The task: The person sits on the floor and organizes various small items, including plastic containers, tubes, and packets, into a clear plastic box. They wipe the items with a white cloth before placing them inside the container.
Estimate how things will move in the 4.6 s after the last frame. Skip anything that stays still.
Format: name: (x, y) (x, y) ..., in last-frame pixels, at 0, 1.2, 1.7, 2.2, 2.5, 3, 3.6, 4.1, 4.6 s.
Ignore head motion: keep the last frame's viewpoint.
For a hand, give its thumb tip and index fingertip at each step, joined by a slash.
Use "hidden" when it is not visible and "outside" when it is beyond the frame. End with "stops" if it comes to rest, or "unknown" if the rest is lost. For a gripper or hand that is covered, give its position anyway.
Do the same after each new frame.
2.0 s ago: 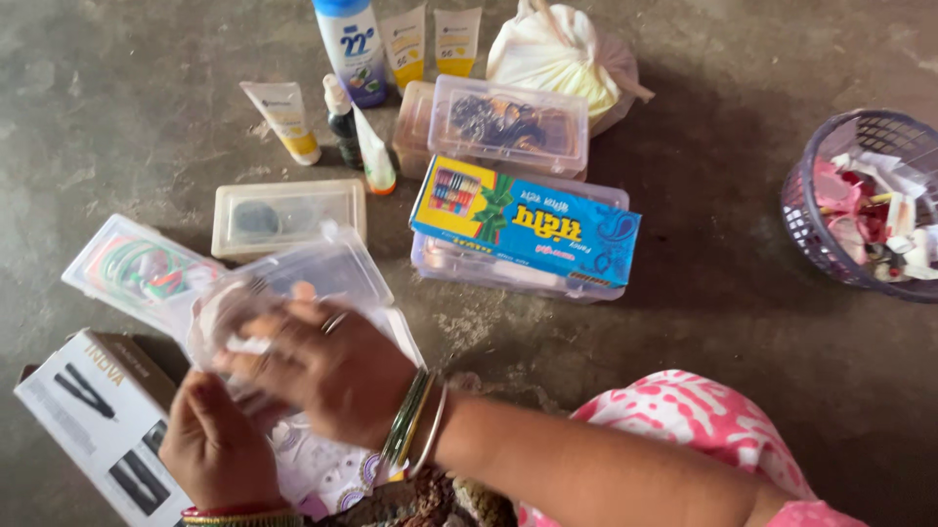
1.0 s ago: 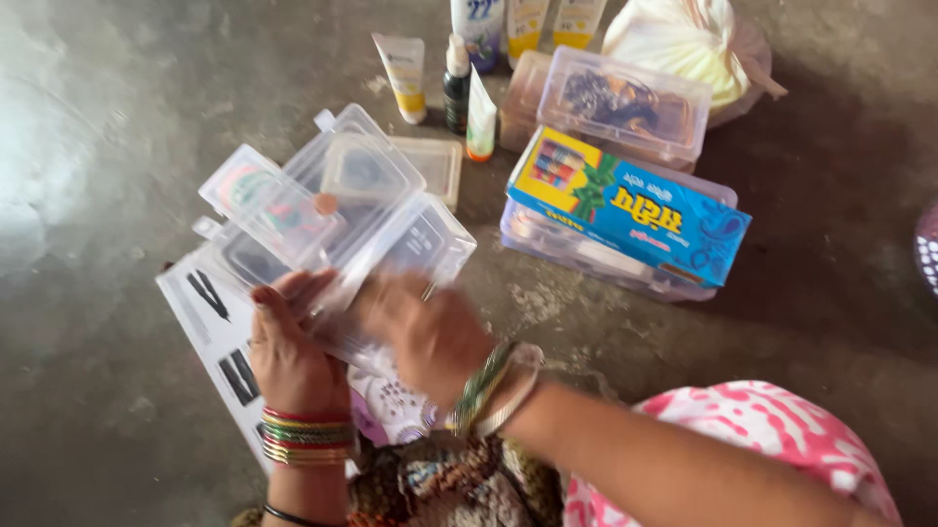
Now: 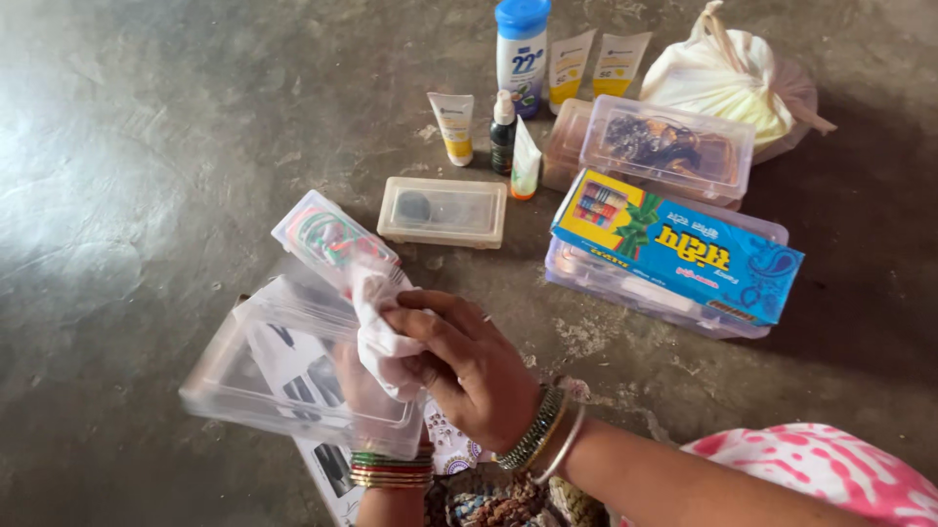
clear hinged plastic box: (300, 359) (344, 329) (477, 322) (516, 312) (506, 294) (520, 302) (542, 303) stops
white cloth: (384, 334) (414, 330) (562, 323) (609, 305) (600, 353) (604, 341) (534, 429) (523, 426) (494, 404)
beige translucent hinged box: (443, 212) (443, 212) (443, 212) (443, 212) (443, 212) (443, 212) (443, 212) (435, 201) (386, 312)
left hand: (389, 336)/(383, 307) (327, 323)/(324, 291) (475, 339)/(490, 317) (545, 348)/(504, 281) (544, 336)/(489, 284) (552, 330)/(504, 282) (410, 228)/(420, 240) (398, 206)/(398, 216) (313, 323)/(336, 317)
right hand: (421, 359)/(397, 318) (438, 351)/(425, 342) (509, 268)/(496, 231) (585, 253)/(602, 251) (568, 324)/(584, 303) (582, 291)/(598, 282) (502, 387)/(519, 373) (501, 389)/(515, 381) (462, 360)/(477, 351)

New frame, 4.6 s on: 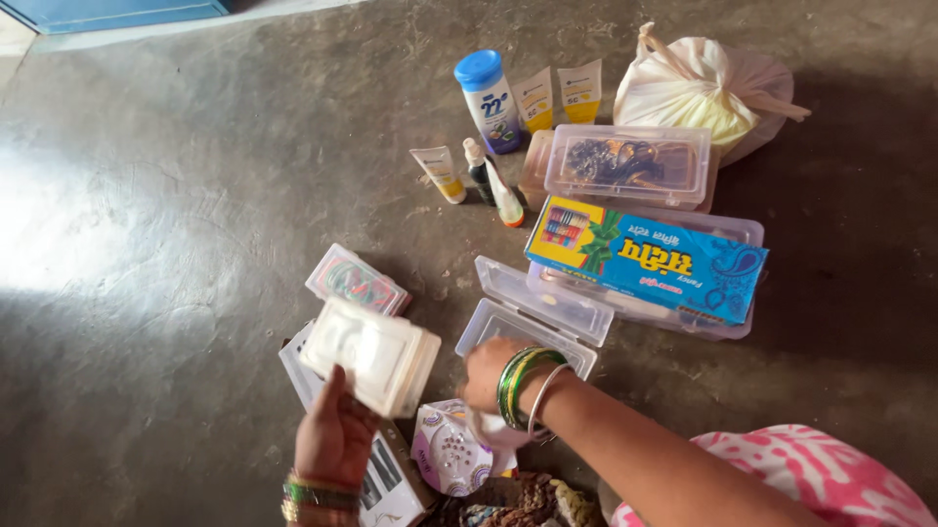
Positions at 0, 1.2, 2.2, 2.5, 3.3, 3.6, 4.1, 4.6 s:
white cloth: (498, 427) (472, 337) (375, 402) (393, 297) (455, 442) (472, 425) (464, 407) (466, 383)
beige translucent hinged box: (369, 356) (410, 370) (354, 357) (427, 402) (344, 369) (368, 354) (382, 322) (390, 293)
left hand: (335, 367)/(356, 358) (415, 379)/(410, 346) (329, 390)/(369, 360) (391, 384)/(405, 350) (313, 390)/(306, 364) (356, 382)/(355, 368) (408, 378)/(411, 381) (399, 338)/(403, 345)
right hand: (462, 389)/(481, 378) (456, 310)/(456, 322) (397, 461)/(373, 429) (414, 358)/(388, 326) (413, 398)/(429, 392) (435, 377)/(443, 380) (442, 350)/(441, 378) (450, 332)/(466, 327)

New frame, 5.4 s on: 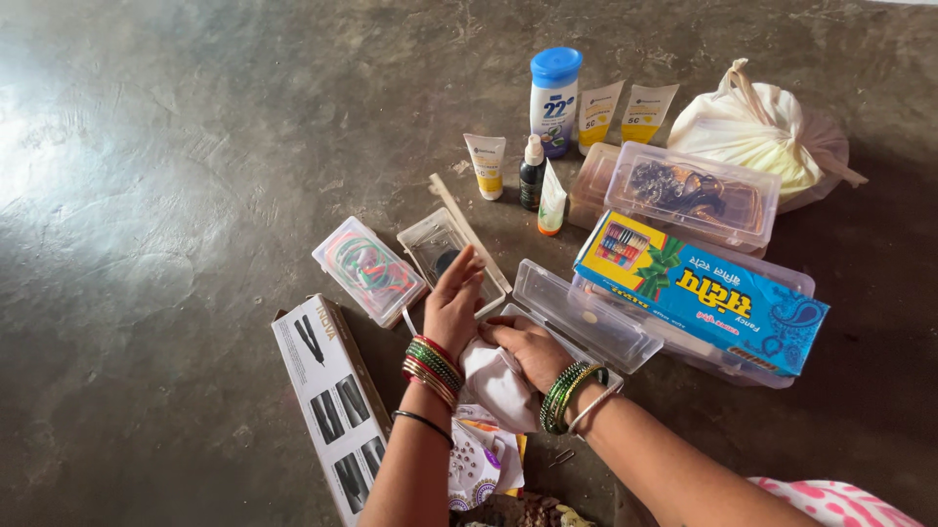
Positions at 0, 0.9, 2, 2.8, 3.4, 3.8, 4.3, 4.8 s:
white cloth: (495, 384) (484, 385) (483, 393) (464, 418) (481, 404) (481, 350) (509, 334) (427, 392)
round purple and white bindi card: (469, 467) (469, 467) (469, 467) (469, 467) (469, 467) (467, 449) (465, 399) (440, 385)
left hand: (477, 279)/(469, 251) (474, 295)/(488, 245) (448, 308)/(450, 297) (420, 466)/(387, 450) (419, 420)/(407, 396) (462, 438)/(436, 389) (430, 390)/(429, 389) (402, 379)/(427, 354)
right hand: (490, 326)/(478, 327) (476, 340)/(499, 301) (467, 345)/(482, 321) (451, 371)/(464, 357) (505, 352)/(495, 352) (493, 318)/(487, 318) (529, 302)/(521, 299) (412, 424)/(419, 386)

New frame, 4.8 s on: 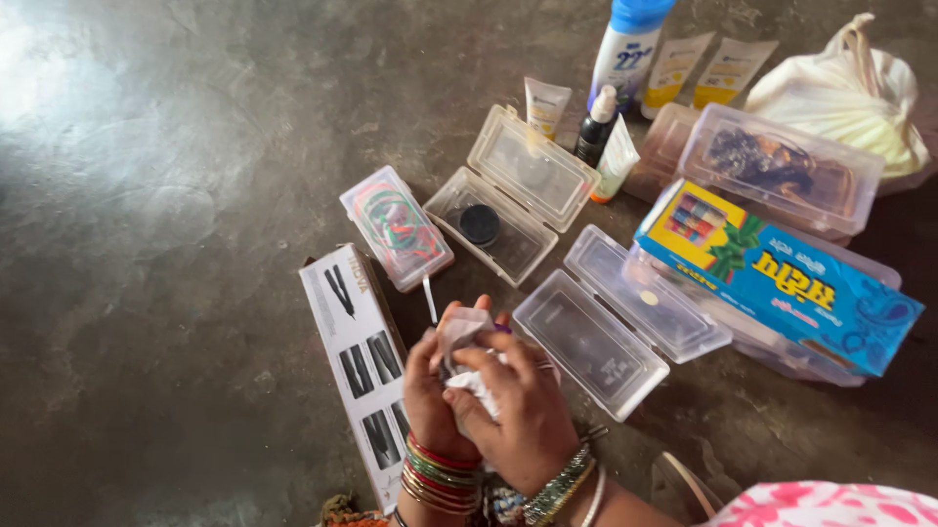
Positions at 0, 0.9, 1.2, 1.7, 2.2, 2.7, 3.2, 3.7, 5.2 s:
white cloth: (469, 359) (514, 311) (515, 320) (572, 362) (572, 369) (559, 341) (498, 320) (608, 296) (604, 426)
round purple and white bindi card: (476, 351) (487, 360) (475, 360) (493, 361) (491, 362) (489, 352) (461, 323) (545, 342) (560, 325)
left hand: (437, 341)/(465, 317) (447, 330)/(486, 306) (430, 329)/(469, 303) (444, 324)/(474, 301) (447, 317)/(481, 317) (443, 321)/(470, 321) (419, 323)/(445, 313) (497, 315)/(505, 313) (548, 349)/(535, 347)
right hand: (451, 392)/(461, 351) (511, 332)/(515, 304) (510, 332)/(512, 311) (542, 335)/(534, 303) (542, 337)/(526, 307) (533, 324)/(534, 294) (497, 344)/(500, 312) (606, 272)/(612, 251) (588, 399)/(561, 362)

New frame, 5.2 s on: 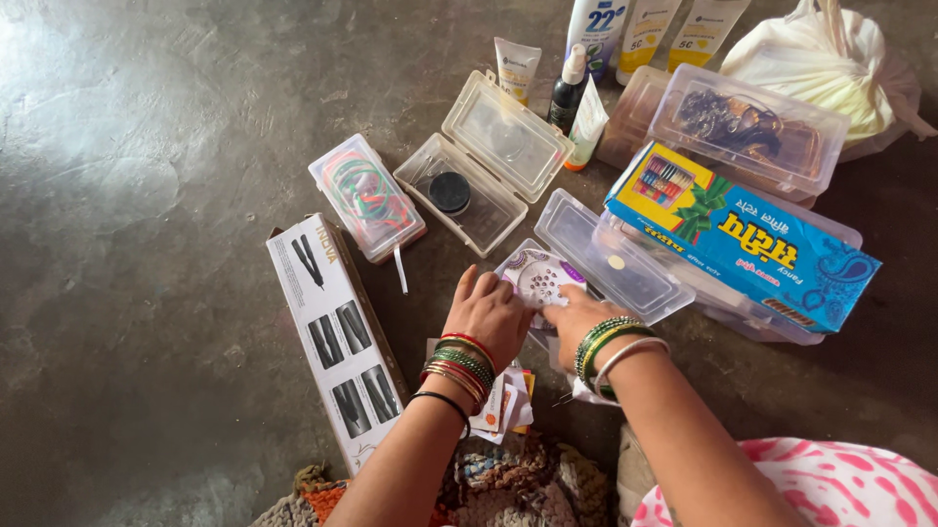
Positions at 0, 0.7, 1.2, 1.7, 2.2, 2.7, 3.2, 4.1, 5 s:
white cloth: (586, 384) (549, 357) (507, 313) (470, 293) (436, 319) (431, 334) (493, 385) (575, 403) (574, 404)
red bindi packet with orange dot: (491, 403) (484, 387) (449, 374) (447, 352) (416, 337) (424, 330) (418, 344) (572, 322) (575, 326)
left hand: (531, 311)/(518, 309) (493, 409)/(487, 344) (430, 344)/(439, 340) (401, 305)/(450, 292) (368, 301)/(437, 290) (370, 302)/(443, 290) (347, 320)/(420, 293) (555, 302)/(538, 281) (591, 345)/(565, 275)
right hand: (570, 358)/(545, 324) (551, 354)/(520, 321) (503, 309)/(502, 277) (463, 320)/(468, 277) (446, 366)/(450, 307) (450, 377)/(434, 332) (503, 399)/(512, 391) (506, 429)/(511, 409) (514, 426)/(519, 409)

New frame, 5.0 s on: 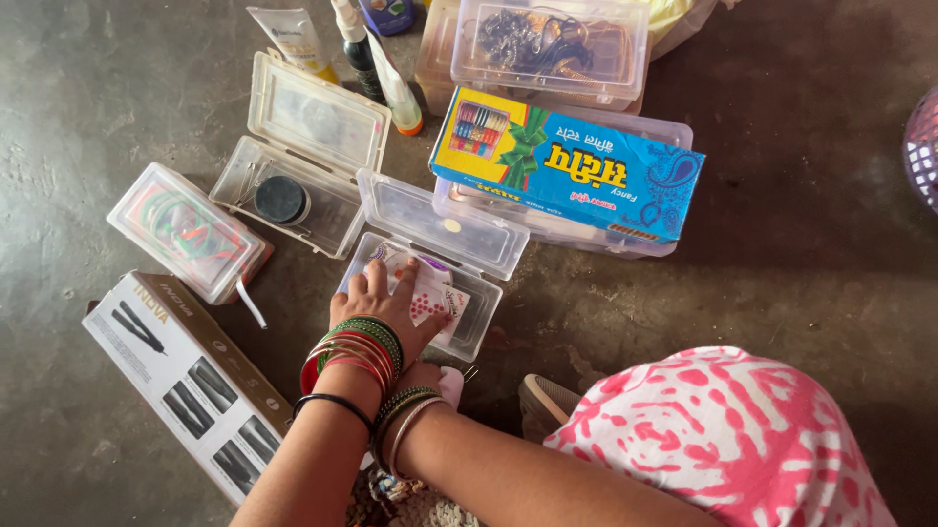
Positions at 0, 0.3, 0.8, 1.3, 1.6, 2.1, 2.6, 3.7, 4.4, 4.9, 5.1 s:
white cloth: (448, 385) (451, 383) (452, 383) (451, 384) (454, 379) (376, 407) (359, 363) (317, 385) (340, 362) (441, 358) (437, 355)
red bindi packet with orange dot: (432, 305) (436, 306) (455, 310) (459, 315) (453, 309) stops
pink bindi packet with maroon circle: hidden hidden hidden hidden hidden hidden (384, 417) (293, 333) (329, 309) (408, 274) (407, 276)
left hand: (448, 321)/(408, 256) (444, 305)/(400, 249) (441, 305)/(427, 268) (465, 320)/(418, 279) (438, 292)/(402, 301) (363, 418)/(327, 375) (362, 385)/(336, 364) (246, 335)/(269, 316) (298, 320)/(305, 311) (380, 273)/(354, 232) (397, 274)/(370, 252)
right hand: (387, 432)/(395, 409) (385, 433)/(394, 412) (387, 430)/(395, 412) (388, 429)/(397, 412) (388, 420)/(396, 406) (382, 383)/(386, 363) (388, 363)/(389, 351) (378, 391)/(356, 400) (379, 397)/(371, 378) (361, 394)/(367, 376) (368, 398)/(366, 378)

